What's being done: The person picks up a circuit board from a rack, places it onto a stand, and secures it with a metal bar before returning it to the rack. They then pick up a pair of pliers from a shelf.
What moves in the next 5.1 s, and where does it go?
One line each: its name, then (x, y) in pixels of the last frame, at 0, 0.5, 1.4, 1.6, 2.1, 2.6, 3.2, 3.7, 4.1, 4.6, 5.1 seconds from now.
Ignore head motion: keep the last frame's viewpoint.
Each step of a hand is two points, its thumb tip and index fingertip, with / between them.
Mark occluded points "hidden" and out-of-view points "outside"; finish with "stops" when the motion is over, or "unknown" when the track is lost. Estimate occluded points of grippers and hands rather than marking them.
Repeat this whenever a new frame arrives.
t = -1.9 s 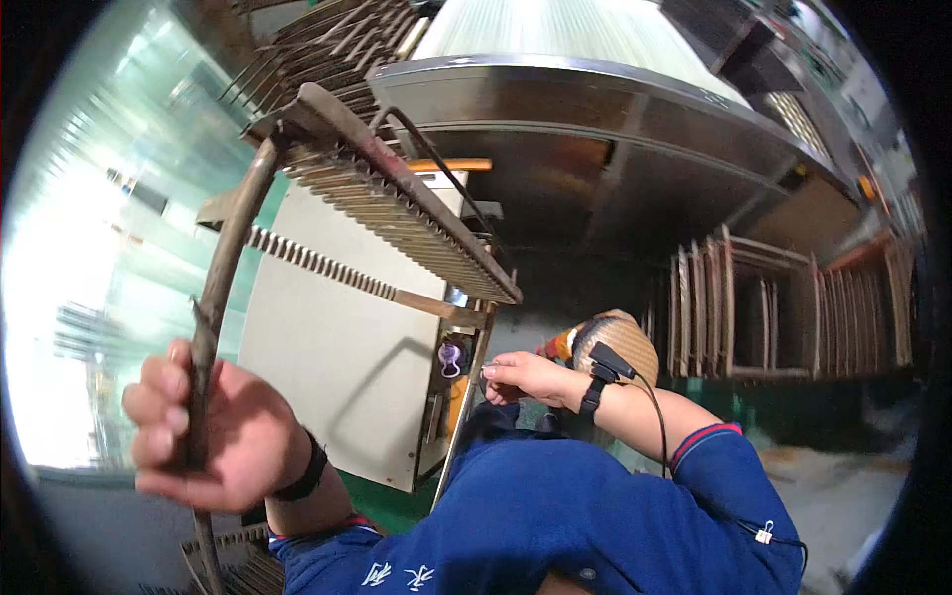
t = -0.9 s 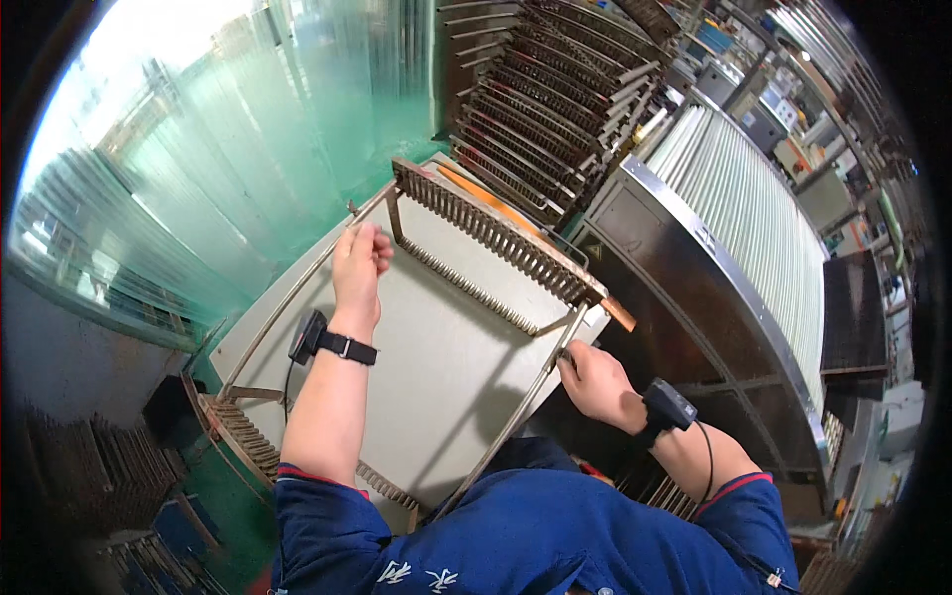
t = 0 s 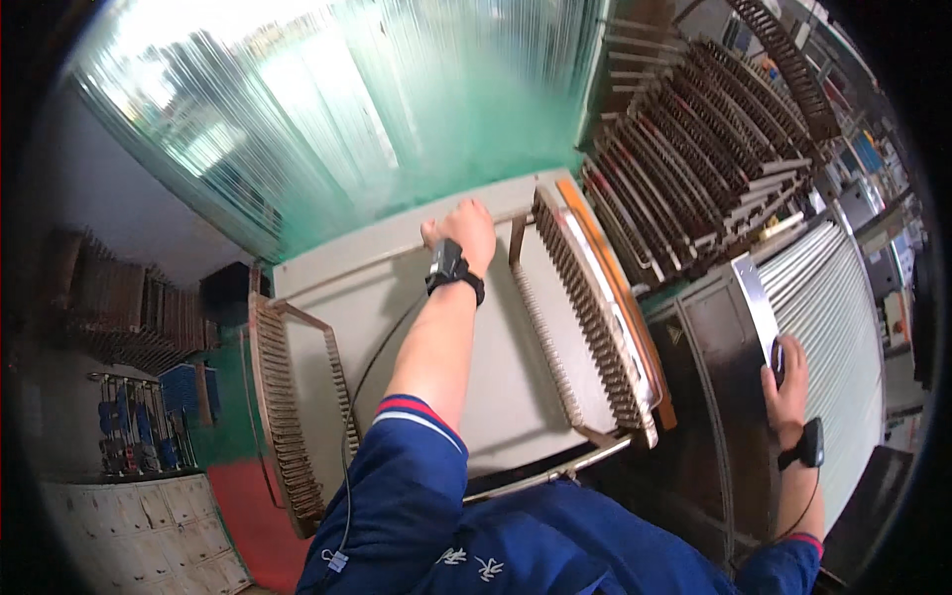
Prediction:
slotted metal rack: (446, 357) (464, 362) (443, 360) (451, 366) (451, 366) (451, 366) (451, 366) (451, 366) (451, 366) (493, 355) (496, 363)
left hand: (475, 207)/(472, 220) (480, 215)/(470, 220) (413, 239)/(413, 227) (500, 505)/(496, 481) (468, 544)/(455, 543) (467, 558)/(457, 555) (494, 570)/(484, 568) (509, 507)/(508, 499) (511, 490)/(518, 481) (482, 463)/(469, 429) (467, 459)/(444, 418)
right hand: (768, 374)/(783, 341) (766, 378)/(783, 349) (751, 367)/(768, 335) (758, 385)/(770, 348) (752, 392)/(763, 361) (767, 381)/(774, 354) (622, 491)/(620, 477) (608, 534)/(612, 528) (626, 513)/(630, 501) unknown

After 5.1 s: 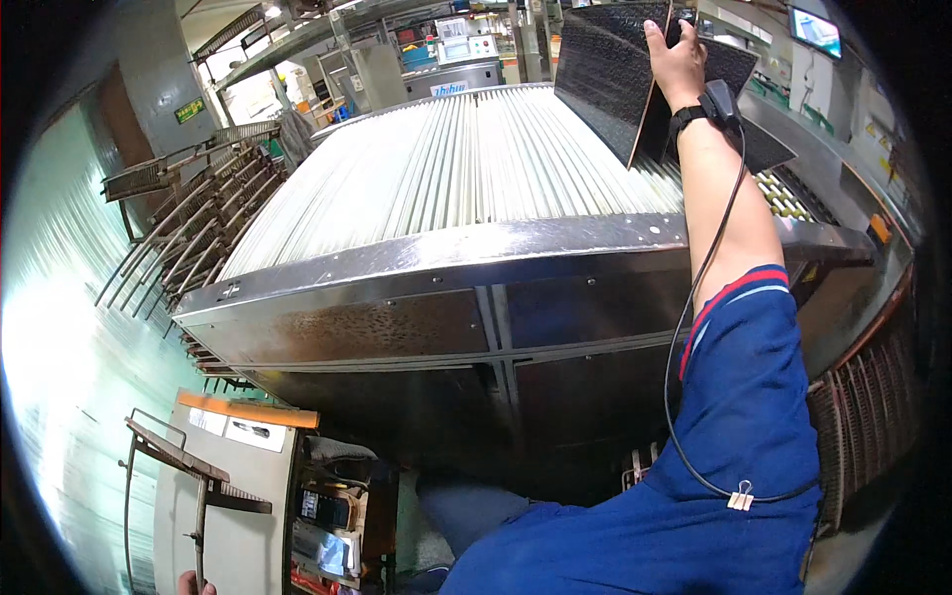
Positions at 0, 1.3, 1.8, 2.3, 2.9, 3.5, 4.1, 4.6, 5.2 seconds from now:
slotted metal rack: (186, 521) (180, 527) (174, 556) outside outside outside outside outside (189, 594)
black circuit board: (610, 77) (523, 70) (314, 143) (88, 463) hidden hidden hidden hidden hidden
black circuit board: (659, 126) hidden (276, 229) (161, 556) (156, 553) (137, 531) (108, 547) (77, 524) hidden
right hand: (643, 25)/(682, 22) outside outside (145, 52)/(141, 69) unknown

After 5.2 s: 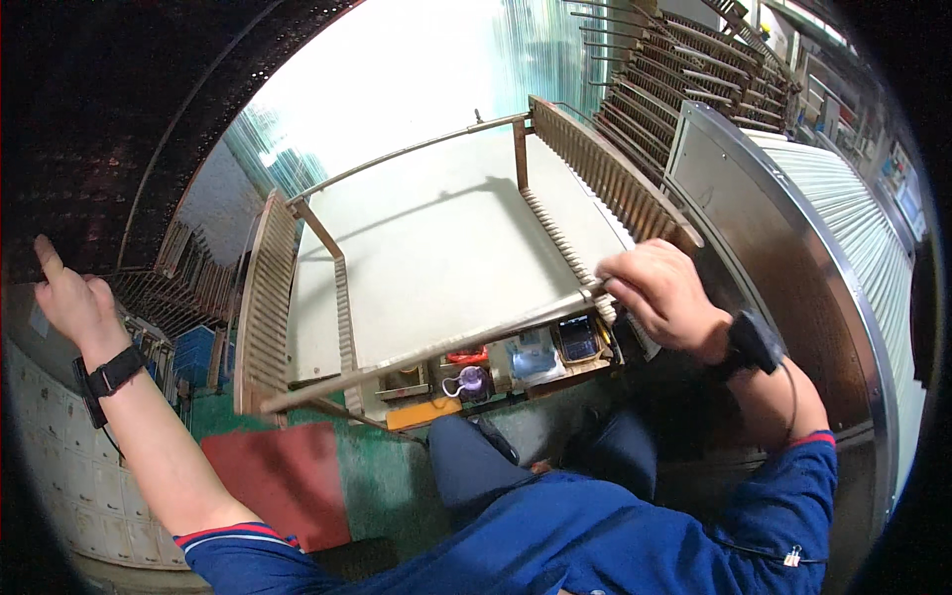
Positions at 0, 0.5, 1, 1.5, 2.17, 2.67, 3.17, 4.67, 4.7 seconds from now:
slotted metal rack: (439, 260) (455, 269) (455, 269) (455, 269) (455, 269) (455, 269) (455, 269) (485, 281) (486, 276)
black circuit board: (104, 119) (214, 40) (208, 78) (319, 105) (254, 99) (230, 97) (247, 115) (246, 68) (254, 53)
black circuit board: (208, 119) (293, 76) (286, 106) (387, 118) (345, 131) (299, 127) (317, 136) (324, 102) (332, 90)
left hand: (43, 241)/(58, 249) (100, 130)/(107, 128) (138, 119)/(148, 116) (209, 133)/(208, 147) (207, 147)/(225, 142) (174, 175)/(193, 173) (175, 169)/(191, 165) (165, 181)/(185, 179) (165, 183)/(185, 181)
right hand: (609, 289)/(604, 274) outside outside (556, 34)/(556, 26) (551, 1)/outside unknown

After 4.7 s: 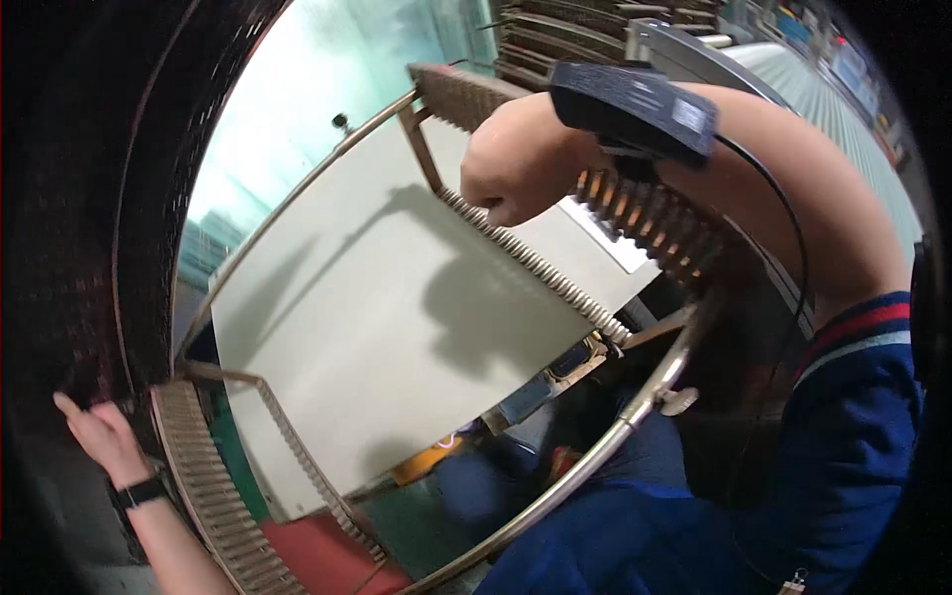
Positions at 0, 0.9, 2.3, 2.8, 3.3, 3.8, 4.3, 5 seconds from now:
slotted metal rack: (424, 350) (408, 338) (409, 351) stops
black circuit board: (67, 193) (83, 181) (144, 184) (133, 180) (148, 181) (141, 188) (163, 188) (158, 227)
black circuit board: (164, 178) (165, 189) (260, 218) (253, 203) (262, 210) (253, 219) (266, 215) (252, 226)
left hand: (60, 397)/(76, 375) (59, 399)/(83, 417) (65, 373)/(76, 368) (66, 370)/(81, 379) (80, 367)/(90, 359) (78, 364)/(84, 355) unknown
right hand: (476, 214)/(490, 195) (524, 243)/(532, 228) (384, 60)/(384, 61) (382, 51)/(396, 57) (382, 63)/(390, 63) (391, 51)/(402, 58) (400, 40)/(414, 49) (404, 26)/(417, 27)

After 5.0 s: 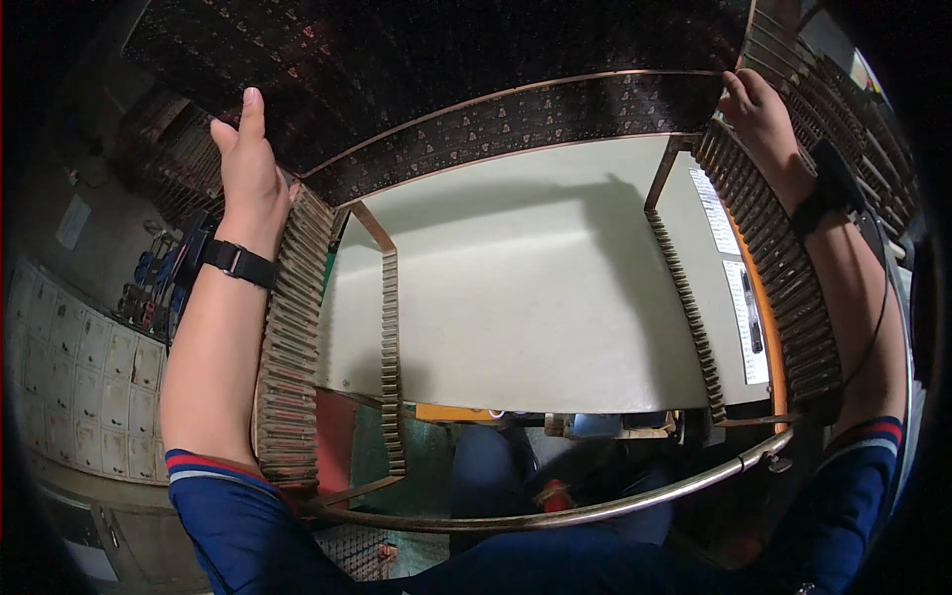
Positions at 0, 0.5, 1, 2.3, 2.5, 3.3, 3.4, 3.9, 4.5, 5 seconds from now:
black circuit board: (446, 52) (463, 15) (459, 2) (412, 50) (428, 55) (473, 30) (452, 46) (483, 60) (502, 48) (537, 148)
black circuit board: (513, 122) (532, 128) (537, 127) (516, 145) (519, 165) (525, 181) (525, 181) (525, 181) (525, 181) hidden
left hand: (261, 83)/(224, 116) (268, 95)/(232, 123) (275, 94)/(236, 118) (274, 91)/(231, 106) (272, 89)/(260, 82) (238, 101)/(246, 103) (238, 104)/(247, 108) (243, 115)/(252, 120) (232, 118)/(248, 117) (246, 119)/(256, 121)
right hand: (721, 76)/(724, 83) (713, 74)/(718, 91) (736, 66)/(737, 83) (749, 50)/(741, 61) (754, 46)/(745, 59) (762, 59)/(749, 51) (753, 65)/(744, 58) (704, 93)/(705, 95) (711, 70)/(710, 66) (715, 81)/(710, 69)

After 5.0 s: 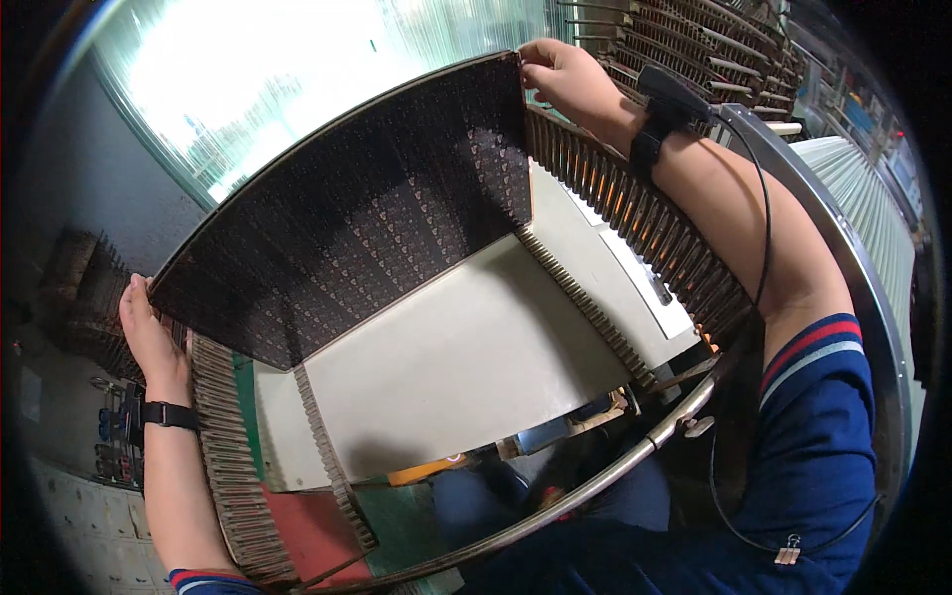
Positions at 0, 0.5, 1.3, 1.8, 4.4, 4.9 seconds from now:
black circuit board: (364, 216) (362, 218) (351, 223) (347, 226) (296, 150) (299, 146)
left hand: (131, 277)/(141, 274) (134, 282)/(145, 283) (132, 285)/(140, 276) (160, 297)/(161, 297) (184, 302)/(179, 310) (171, 308)/(174, 335)
right hand: (521, 65)/(516, 56) (530, 69)/(513, 64) (531, 66)/(516, 58) (531, 76)/(516, 73) (543, 38)/(526, 30) (514, 70)/(517, 73)

